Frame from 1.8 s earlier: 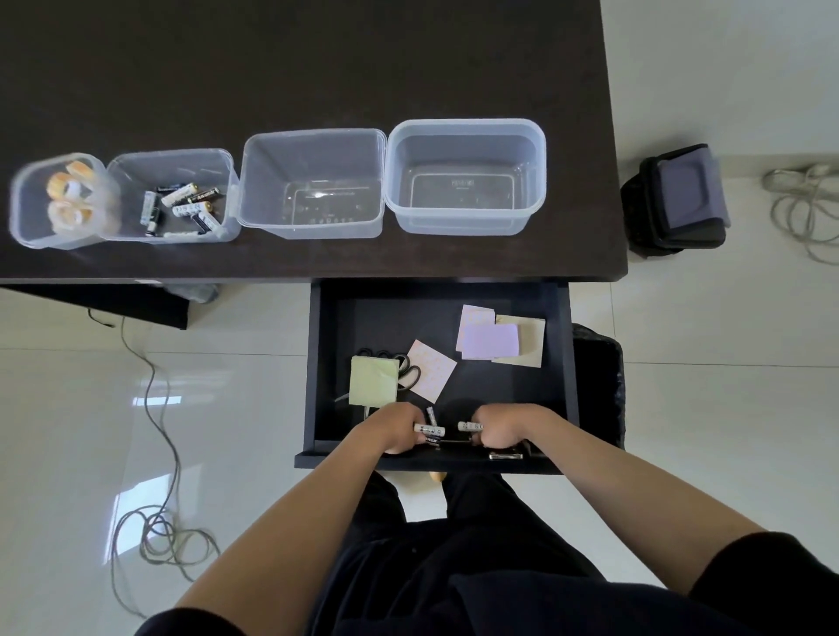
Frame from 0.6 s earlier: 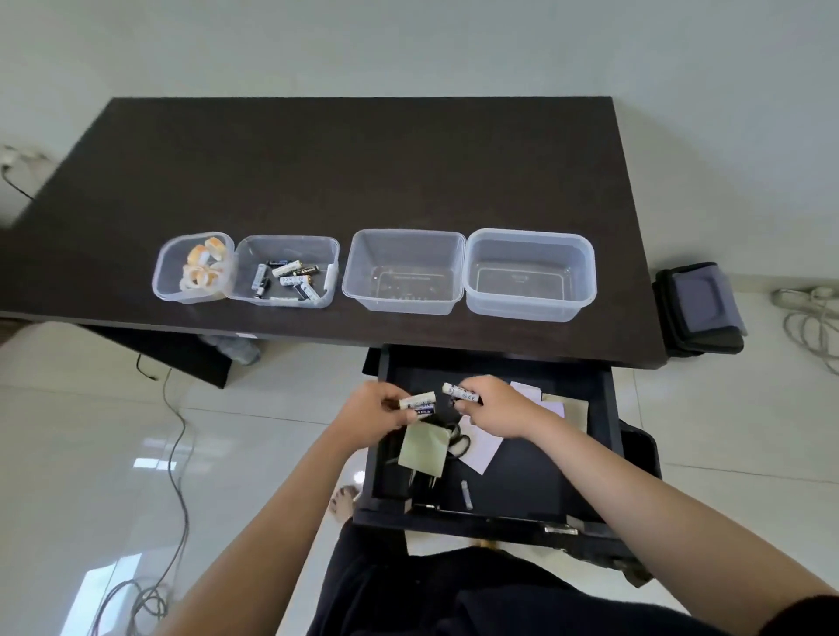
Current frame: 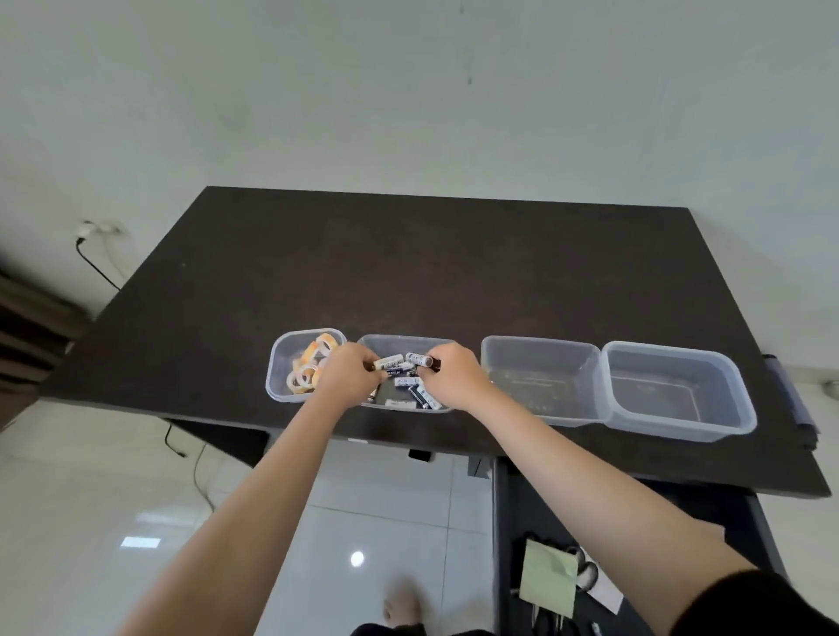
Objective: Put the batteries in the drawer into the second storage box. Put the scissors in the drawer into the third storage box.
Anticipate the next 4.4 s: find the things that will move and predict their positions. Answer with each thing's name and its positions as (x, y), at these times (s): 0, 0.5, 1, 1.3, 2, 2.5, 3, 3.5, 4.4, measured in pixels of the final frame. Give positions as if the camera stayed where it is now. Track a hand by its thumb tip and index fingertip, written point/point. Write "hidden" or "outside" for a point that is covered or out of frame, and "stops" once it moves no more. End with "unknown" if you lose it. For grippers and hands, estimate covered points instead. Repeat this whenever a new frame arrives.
single white battery: (596, 629) (596, 629) (596, 629) (596, 629) outside outside hidden hidden (410, 404)
green sticky note pad: (548, 577) (548, 577) (548, 577) (548, 577) (548, 577) (548, 577) (562, 563) (626, 552) (618, 522)
pale yellow sticky note pad: (711, 532) (711, 532) (711, 532) (711, 532) (711, 532) (708, 586) outside stops
purple sticky note pad: (685, 541) (685, 541) (685, 541) (685, 541) (685, 541) (667, 555) (656, 611) (664, 596) (669, 602)
left hand: (382, 372)/(377, 382) (387, 379)/(394, 362) (535, 511)/(538, 495) (602, 602)/(597, 592) outside (613, 632)/(608, 632) (570, 582)/(564, 573) (593, 546)/(599, 547) (431, 400)/(427, 397)
right hand: (427, 369)/(435, 386) (430, 362)/(420, 354) (558, 502)/(550, 491) (661, 602)/(651, 590) outside (665, 584)/(658, 516) (676, 628)/(661, 575) (676, 577)/(660, 552) (513, 503)/(502, 491)

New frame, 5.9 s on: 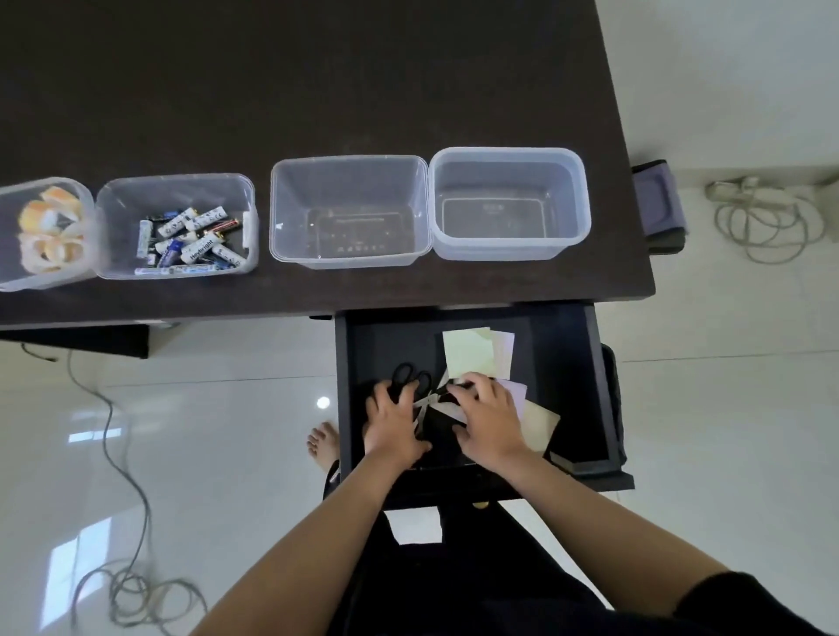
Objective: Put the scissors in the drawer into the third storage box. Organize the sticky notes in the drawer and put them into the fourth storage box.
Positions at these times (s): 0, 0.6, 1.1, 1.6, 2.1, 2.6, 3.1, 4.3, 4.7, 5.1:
bunch of black-handled scissors: (408, 393) (409, 399) (404, 388) (341, 221) (379, 233) (342, 239) stops
black-handled scissors: (447, 391) (444, 399) (469, 370) (459, 302) (452, 268) (357, 198) (354, 225) (360, 226) stops
square sticky note pad with pale pink back: (448, 410) (448, 410) (448, 410) (448, 410) (448, 410) (448, 410) (448, 410) (464, 396) (476, 406) (466, 410)
left hand: (430, 444)/(414, 382) (416, 440)/(407, 399) (412, 422)/(399, 377) (327, 281)/(329, 216) (346, 228)/(376, 215) (314, 268)/(282, 150) (317, 263)/(280, 151) (456, 410)/(447, 380) (467, 422)/(460, 403) (456, 422)/(458, 407)
right hand: (459, 427)/(448, 387) (462, 418)/(457, 392) (480, 393)/(473, 364) (452, 339)/(465, 297) (439, 306)/(460, 264) (350, 225)/(369, 185) (351, 231)/(366, 188) (524, 430)/(514, 384) (534, 430)/(522, 389) (536, 416)/(532, 380)

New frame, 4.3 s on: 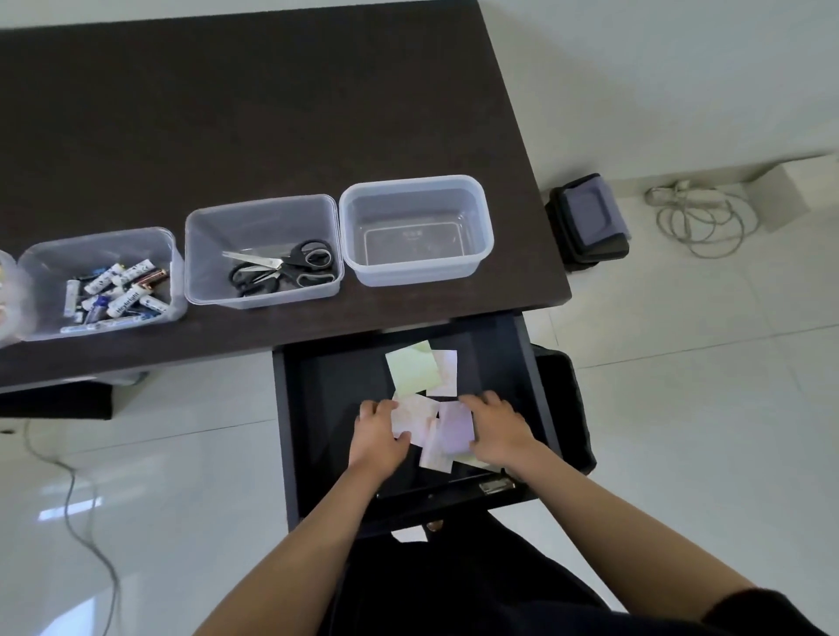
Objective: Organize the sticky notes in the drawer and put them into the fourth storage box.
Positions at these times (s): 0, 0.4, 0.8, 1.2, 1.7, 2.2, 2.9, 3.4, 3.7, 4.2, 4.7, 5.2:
square sticky note pad with pale pink back: (413, 417) (425, 426) (413, 430) (382, 415) (386, 376) (401, 366) (393, 393) (385, 406) (391, 378) (381, 385) (374, 409) (355, 430)
pale yellow sticky note pad: (478, 459) (480, 442) (483, 431) (432, 381) (409, 378) (414, 368) (393, 416) (374, 423) (375, 405) (376, 404) (376, 421) (360, 442)
left hand: (406, 431)/(396, 402) (418, 442)/(408, 425) (404, 443)/(402, 428) (371, 417)/(367, 399) (404, 393)/(385, 363) (422, 398)/(413, 373) (376, 411)/(376, 384) (365, 423)/(365, 390) (365, 411)/(350, 368) (362, 392)/(360, 372) (368, 436)/(363, 402) (340, 459)/(341, 420)
right hand: (474, 443)/(461, 399) (483, 442)/(468, 403) (480, 428)/(474, 393) (435, 374)/(440, 346) (410, 375)/(401, 356) (414, 363)/(423, 353) (417, 382)/(410, 364) (396, 403)/(399, 381) (401, 384)/(417, 378) (393, 394)/(414, 392) (390, 411)/(410, 415) (415, 398)/(441, 377)

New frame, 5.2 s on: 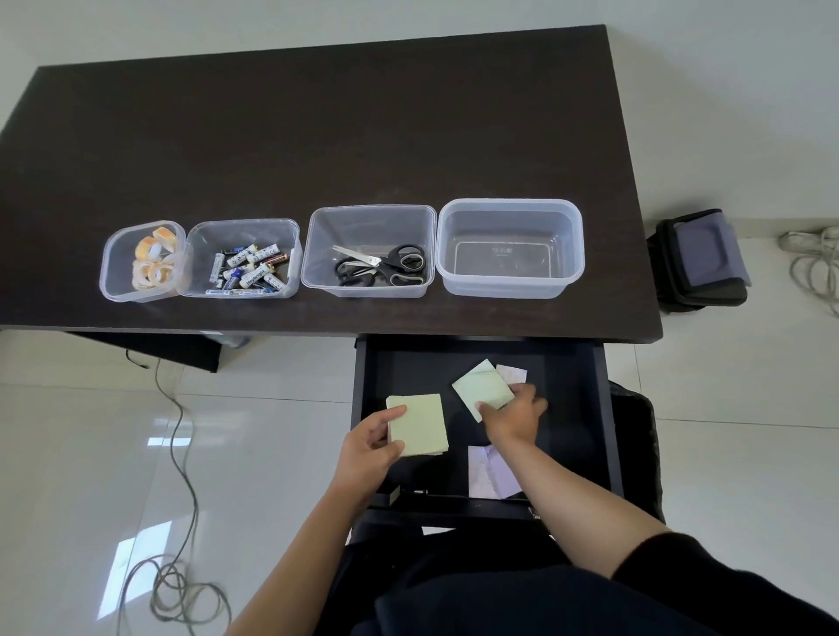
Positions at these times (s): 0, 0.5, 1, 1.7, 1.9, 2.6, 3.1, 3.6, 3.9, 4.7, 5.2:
green sticky note pad: (482, 389) (482, 393) (461, 403) (464, 413) (457, 419) (427, 442) (430, 431) (443, 420) (445, 424) (457, 415) (458, 415)
square sticky note pad with pale pink back: (417, 424) (418, 416) (436, 413) (461, 416) (455, 418) (428, 444) (431, 436) (445, 424) (447, 429) (456, 423) (455, 423)
pale yellow sticky note pad: (419, 435) (419, 432) (448, 429) (458, 428) (454, 429) (429, 454) (433, 445) (447, 431) (448, 435) stops
purple sticky note pad: (506, 473) (506, 473) (506, 473) (506, 473) (506, 473) (500, 455) (495, 434) (453, 393) (448, 399) (446, 402) (442, 405)
left hand: (399, 447)/(406, 411) (398, 434)/(410, 398) (432, 426)/(436, 391) (443, 412)/(446, 380) (446, 422)/(448, 398) (407, 461)/(418, 427) (413, 451)/(422, 419) (429, 434)/(431, 387) (435, 436)/(432, 385) (434, 420)/(426, 371) (436, 420)/(428, 371)
right hand: (477, 407)/(506, 392) (499, 382)/(516, 361) (469, 378)/(493, 360) (460, 401)/(487, 368) (459, 409)/(476, 376) (485, 473)/(497, 447) (499, 417)/(511, 408) (460, 405)/(475, 405) (452, 415)/(462, 381) (454, 425)/(457, 381) (448, 425)/(454, 381)

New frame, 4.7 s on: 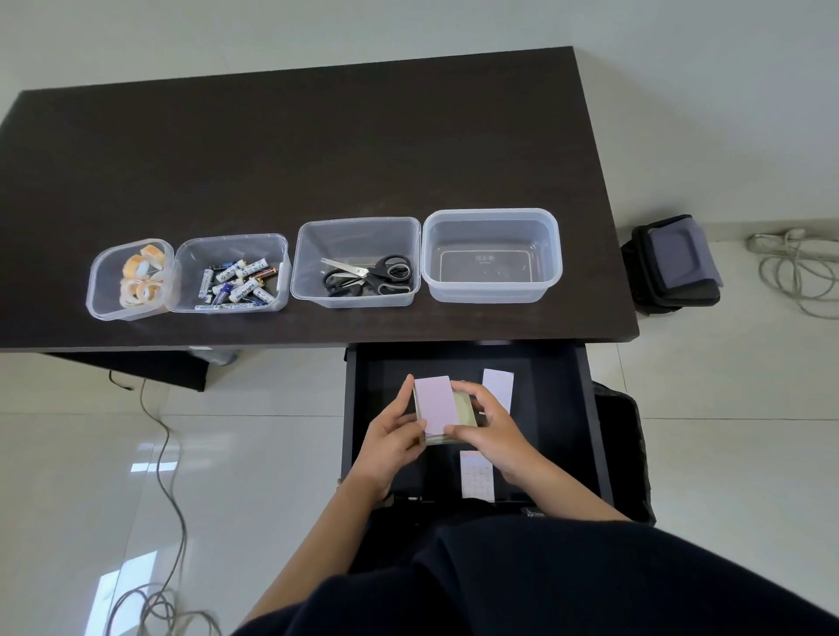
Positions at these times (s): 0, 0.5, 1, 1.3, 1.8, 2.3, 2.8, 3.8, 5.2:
green sticky note pad: (447, 414) (446, 416) (446, 416) (442, 421) (417, 435) (431, 429) (451, 430) (451, 424) (415, 429)
square sticky note pad with pale pink back: (447, 426) (446, 427) (446, 427) (441, 432) (417, 444) (431, 438) (451, 438) (451, 433) (416, 440)
pale yellow sticky note pad: (447, 435) (445, 436) (444, 437) (442, 441) (417, 454) (431, 447) (451, 444) (453, 440) (418, 450)
purple sticky note pad: (437, 405) (432, 408) (432, 409) (431, 417) (403, 432) (418, 425) (435, 419) (428, 417) (396, 432)
purple sticky note pad with pale back: (498, 389) (498, 389) (498, 389) (498, 389) (495, 390) (481, 392) (478, 409) (448, 405) (400, 424)
left hand: (425, 424)/(416, 376) (427, 424)/(417, 377) (426, 426)/(419, 377) (423, 433)/(423, 389) (393, 449)/(394, 406) (409, 441)/(414, 397) (430, 436)/(434, 393) (436, 423)/(428, 381) (394, 438)/(388, 404)
right hand: (445, 429)/(447, 385) (439, 428)/(444, 386) (437, 428)/(445, 387) (448, 416)/(451, 388) (470, 407)/(497, 385) (503, 404)/(501, 404) (494, 371)/(479, 379) (461, 408)/(460, 381) (481, 480)/(476, 453)

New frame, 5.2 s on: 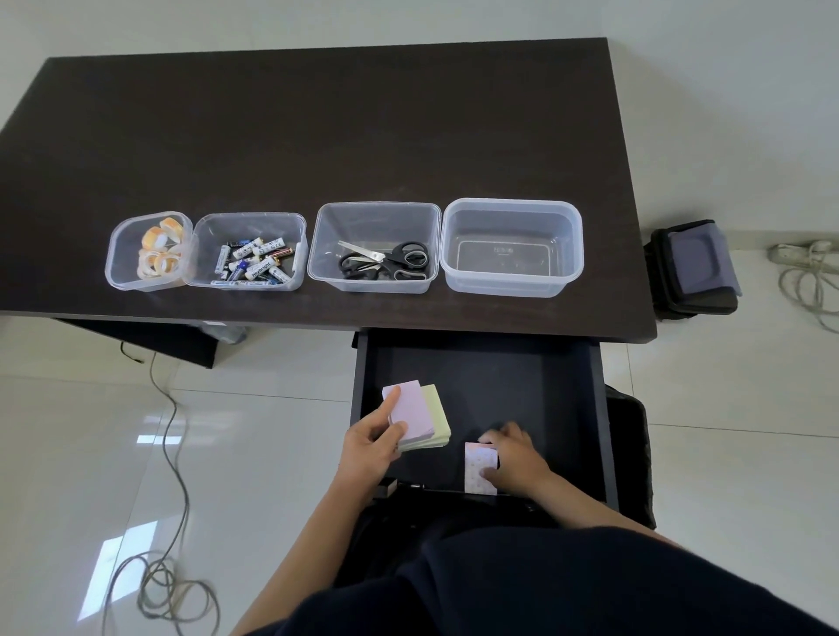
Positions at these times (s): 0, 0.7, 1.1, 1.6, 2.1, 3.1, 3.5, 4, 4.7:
green sticky note pad: (423, 417) (429, 430) (452, 428) (458, 420) (466, 406) (471, 395) stops
square sticky note pad with pale pink back: (423, 428) (429, 441) (452, 436) hidden hidden hidden hidden hidden hidden
pale yellow sticky note pad: (425, 438) (430, 451) (453, 443) hidden hidden hidden hidden hidden hidden
purple sticky note pad: (405, 418) (413, 428) (436, 418) (434, 406) (446, 399) hidden hidden hidden hidden
purple sticky note pad with pale back: (409, 410) (417, 423) (439, 413) (439, 402) (449, 396) hidden hidden hidden hidden
small pink sticky note pad: (481, 468) (491, 412) (454, 396) (458, 398) (474, 397) (473, 391) (473, 385) (479, 391) (467, 377)
left hand: (402, 425)/(398, 390) (410, 433)/(407, 400) (434, 419)/(426, 377) (446, 416)/(431, 369) (454, 413)/(434, 363) (465, 411)/(451, 362) (461, 406)/(459, 368) (459, 403)/(442, 358) (464, 399)/(466, 356)
right hand: (485, 472)/(481, 446) (492, 408)/(497, 406) (461, 412)/(455, 400) (467, 398)/(480, 373) (471, 403)/(495, 364) (470, 392)/(487, 346) (468, 383)/(498, 345) (471, 384)/(508, 343) (472, 390)/(483, 351)

